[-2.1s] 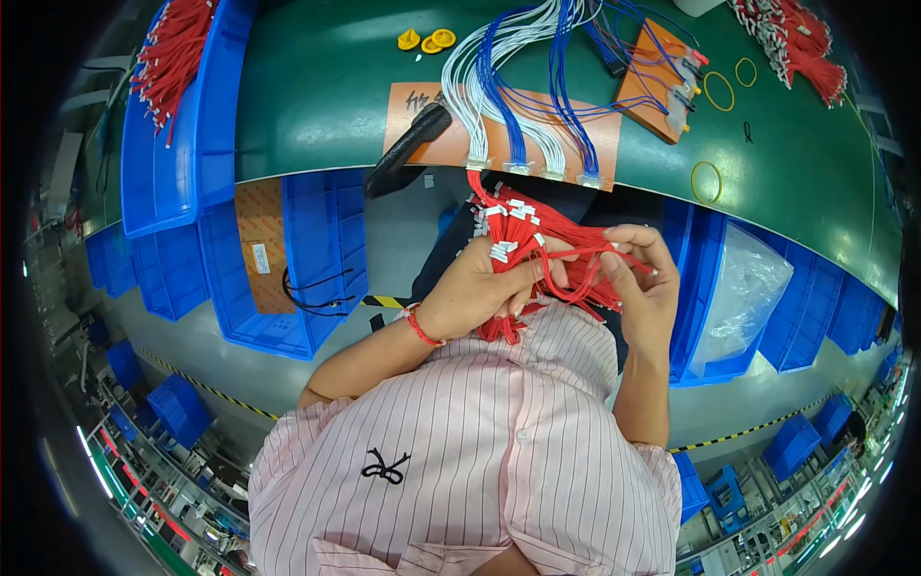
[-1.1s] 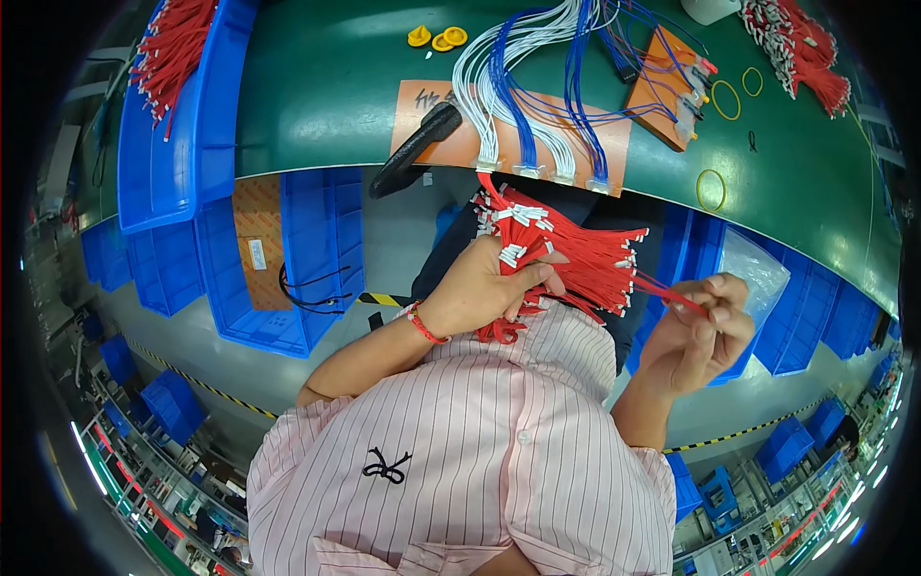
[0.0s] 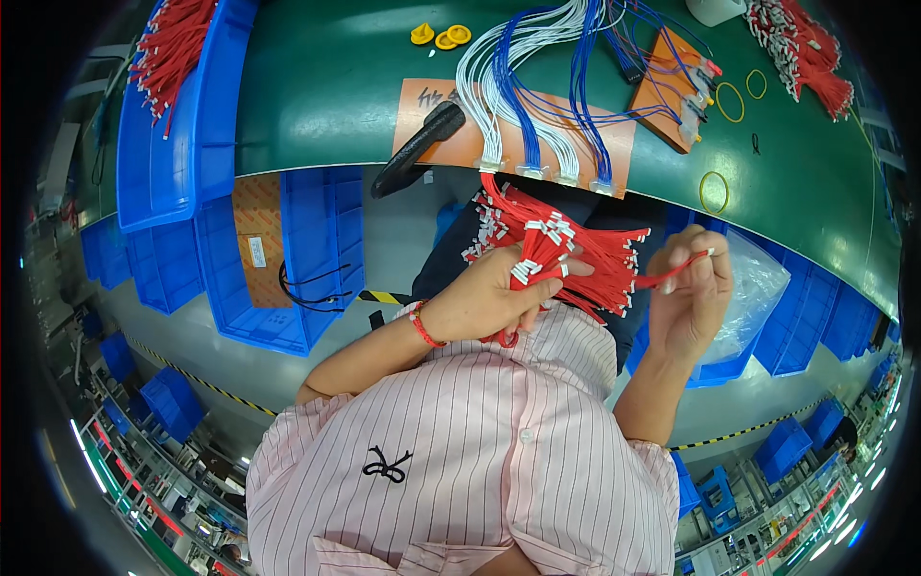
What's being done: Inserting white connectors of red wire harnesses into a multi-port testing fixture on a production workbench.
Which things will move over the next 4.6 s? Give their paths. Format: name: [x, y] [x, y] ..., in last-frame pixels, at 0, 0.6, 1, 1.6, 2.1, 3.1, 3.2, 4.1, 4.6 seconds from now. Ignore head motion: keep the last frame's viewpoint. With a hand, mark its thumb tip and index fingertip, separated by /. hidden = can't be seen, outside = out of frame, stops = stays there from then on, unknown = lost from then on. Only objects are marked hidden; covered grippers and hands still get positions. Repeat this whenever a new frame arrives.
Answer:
bundle of red wire harnesses: [538, 262] [470, 264] [468, 274] [469, 269] [472, 303] [535, 285] [522, 307] [82, 130] [164, 81]
red wire harness with white connectors: [612, 279] [542, 272] [540, 273] [541, 278] [549, 271] hidden hidden hidden hidden
left hand: [559, 284]/[581, 279] [493, 270]/[505, 323] [491, 296]/[500, 349] [504, 275]/[516, 302] [499, 335]/[501, 364] [577, 311]/[567, 339] [566, 310]/[554, 339] [104, 93]/[102, 88] [244, 82]/[261, 55]
right hand: [705, 255]/[693, 245] [606, 210]/[587, 211] [607, 205]/[587, 203] [612, 203]/[590, 201] [602, 238]/[583, 267] [582, 305]/[552, 226] [569, 323]/[531, 238] [533, 259]/[541, 258] [574, 259]/[570, 262]

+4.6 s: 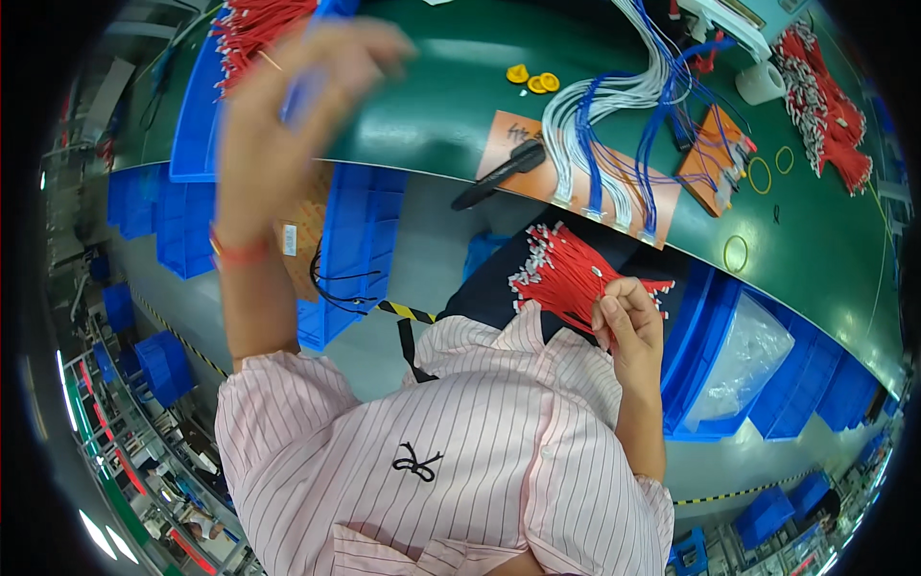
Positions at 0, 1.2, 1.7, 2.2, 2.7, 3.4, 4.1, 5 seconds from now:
red wire harness with white connectors: [590, 300] [592, 304] [575, 302] [574, 307] [574, 308] [564, 337] [529, 338] [512, 235]
left hand: [369, 71]/[380, 52] [550, 217]/[567, 234] [545, 209]/[567, 228] [530, 224]/[555, 238] [547, 209]/[574, 231] [532, 235]/[548, 279] [561, 267]/[579, 255] [549, 212]/[564, 237]
right hand: [607, 298]/[602, 300] [659, 307]/[643, 293] [642, 255]/[615, 247] [643, 251]/[614, 249] [651, 247]/[614, 241] [628, 290]/[599, 300] [593, 288]/[601, 285] [642, 290]/[624, 276]

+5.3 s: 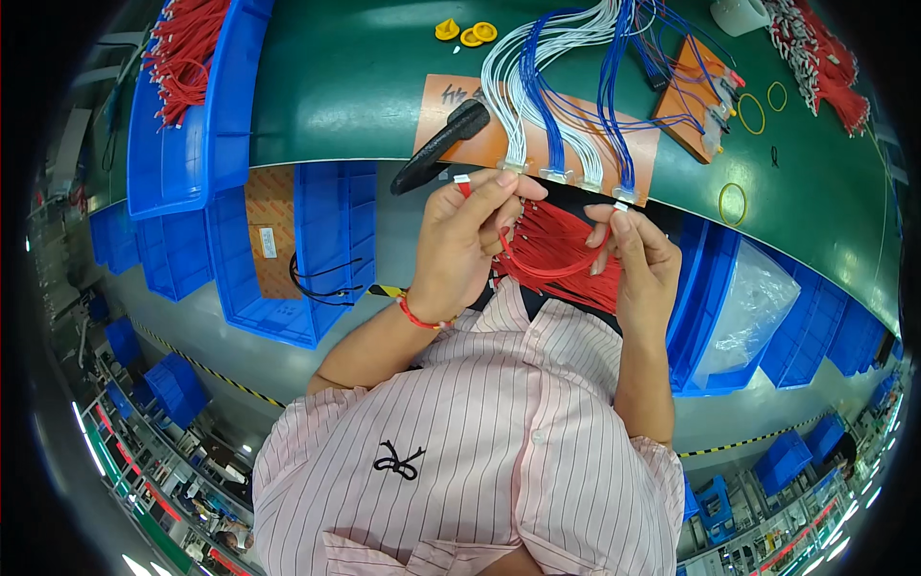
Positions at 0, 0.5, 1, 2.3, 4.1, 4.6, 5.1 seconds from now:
red wire harness with white connectors: [466, 193] [468, 280] [477, 222] [489, 248] [453, 211] hidden hidden
red wire harness with white connectors: [553, 274] [552, 275] [550, 281] [503, 299] hidden hidden hidden
red wire harness with white connectors: hidden hidden hidden [561, 247] [556, 283] stops
left hand: [502, 174]/[538, 195] [482, 196]/[526, 210] [499, 171]/[544, 197] [528, 231]/[552, 216] [490, 185]/[534, 199] [506, 177]/[548, 197] [507, 183]/[530, 227]
right hand: [620, 217]/[592, 210] [627, 211]/[597, 208] [635, 207]/[597, 201] [565, 257]/[568, 251] [625, 212]/[599, 208] [631, 219]/[603, 210] [624, 232]/[594, 232]

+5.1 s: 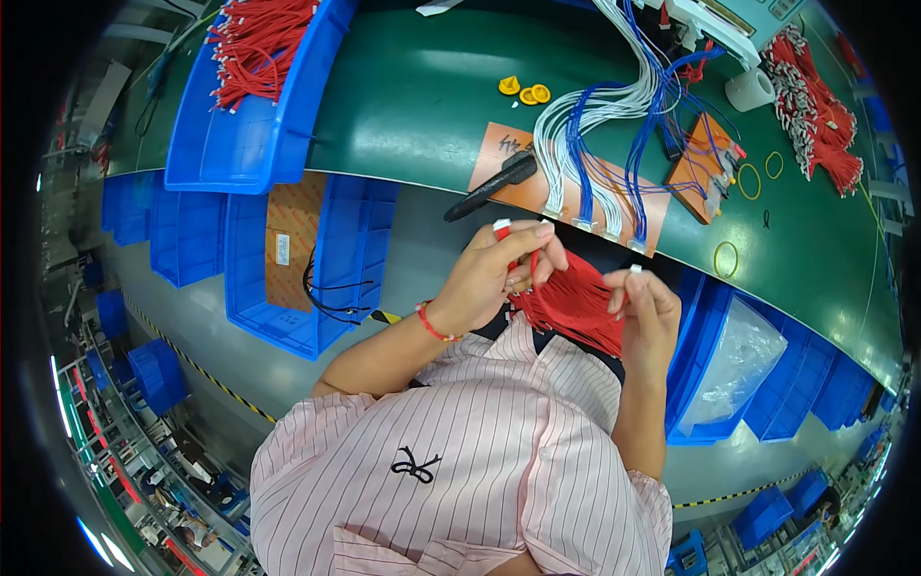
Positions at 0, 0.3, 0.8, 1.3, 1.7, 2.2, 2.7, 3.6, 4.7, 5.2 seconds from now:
red wire harness with white connectors: [576, 320] [510, 339] hidden hidden hidden hidden hidden hidden hidden hidden
red wire harness with white connectors: hidden hidden [579, 287] [587, 301] [567, 307] [570, 311] [570, 314] [571, 315] [528, 329] hidden
red wire harness with white connectors: hidden hidden hidden hidden hidden hidden hidden hidden [578, 279] [586, 303]
left hand: [540, 225]/[555, 266] [515, 251]/[505, 277] [558, 265]/[578, 257] [539, 226]/[555, 251] [540, 219]/[561, 239] [516, 228]/[554, 240] [517, 228]/[554, 237] [544, 215]/[574, 247] [552, 271]/[566, 252] [540, 226]/[561, 254]
right hand: [632, 278]/[607, 277] [586, 270]/[585, 261] [574, 288]/[579, 276] [643, 312]/[635, 308] [617, 273]/[600, 268] [632, 261]/[612, 261] [638, 260]/[618, 260] [638, 275]/[612, 262] [580, 278]/[587, 272] [639, 318]/[633, 309]

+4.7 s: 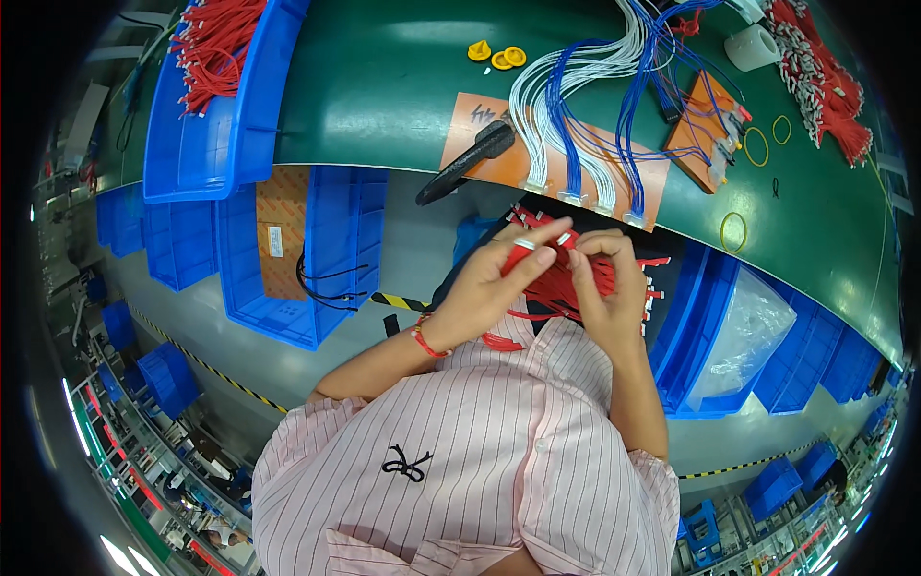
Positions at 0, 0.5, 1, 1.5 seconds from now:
red wire harness with white connectors: [573, 256] [583, 282] [566, 290] [570, 297]
left hand: [543, 248]/[559, 227] [526, 202]/[552, 231] [527, 196]/[556, 220] [504, 203]/[550, 217]
right hand: [575, 254]/[583, 248] [641, 296]/[634, 286] [627, 240]/[597, 234] [632, 236]/[604, 240]

